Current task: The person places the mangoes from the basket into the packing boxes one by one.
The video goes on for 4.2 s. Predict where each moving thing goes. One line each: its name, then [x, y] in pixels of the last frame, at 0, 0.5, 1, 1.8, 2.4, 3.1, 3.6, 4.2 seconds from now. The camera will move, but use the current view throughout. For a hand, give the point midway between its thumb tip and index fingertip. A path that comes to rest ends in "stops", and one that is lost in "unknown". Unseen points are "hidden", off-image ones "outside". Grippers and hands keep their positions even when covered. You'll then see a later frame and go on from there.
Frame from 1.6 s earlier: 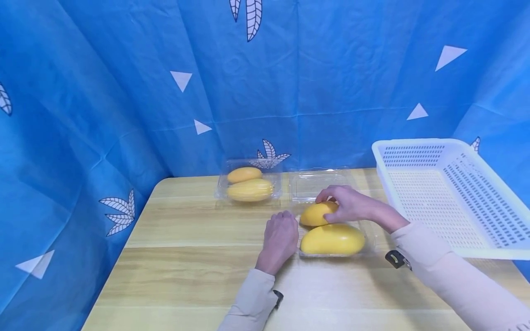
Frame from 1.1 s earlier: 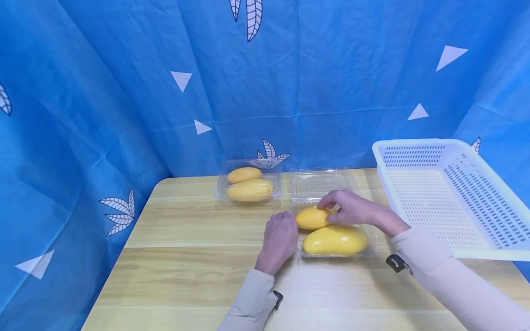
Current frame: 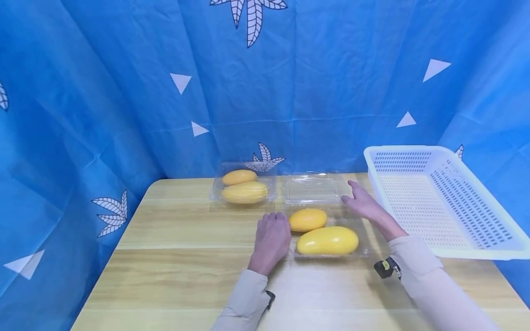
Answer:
left hand: [282, 225] [282, 225] [281, 225] [282, 224] [282, 224] [278, 221] [273, 222] [274, 233]
right hand: [344, 189] [345, 193] [344, 188] [353, 181] [354, 187] [345, 192] [345, 193] [346, 196]

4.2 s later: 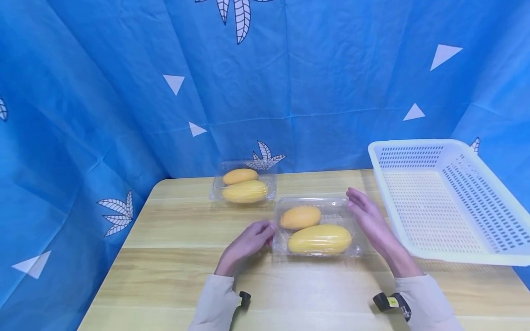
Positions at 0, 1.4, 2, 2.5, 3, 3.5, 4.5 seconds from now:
left hand: [271, 234] [274, 249] [275, 254] [274, 253] [272, 251] [272, 249] [302, 270]
right hand: [346, 195] [285, 269] [279, 258] [276, 254] [274, 254] [288, 257] [353, 247]

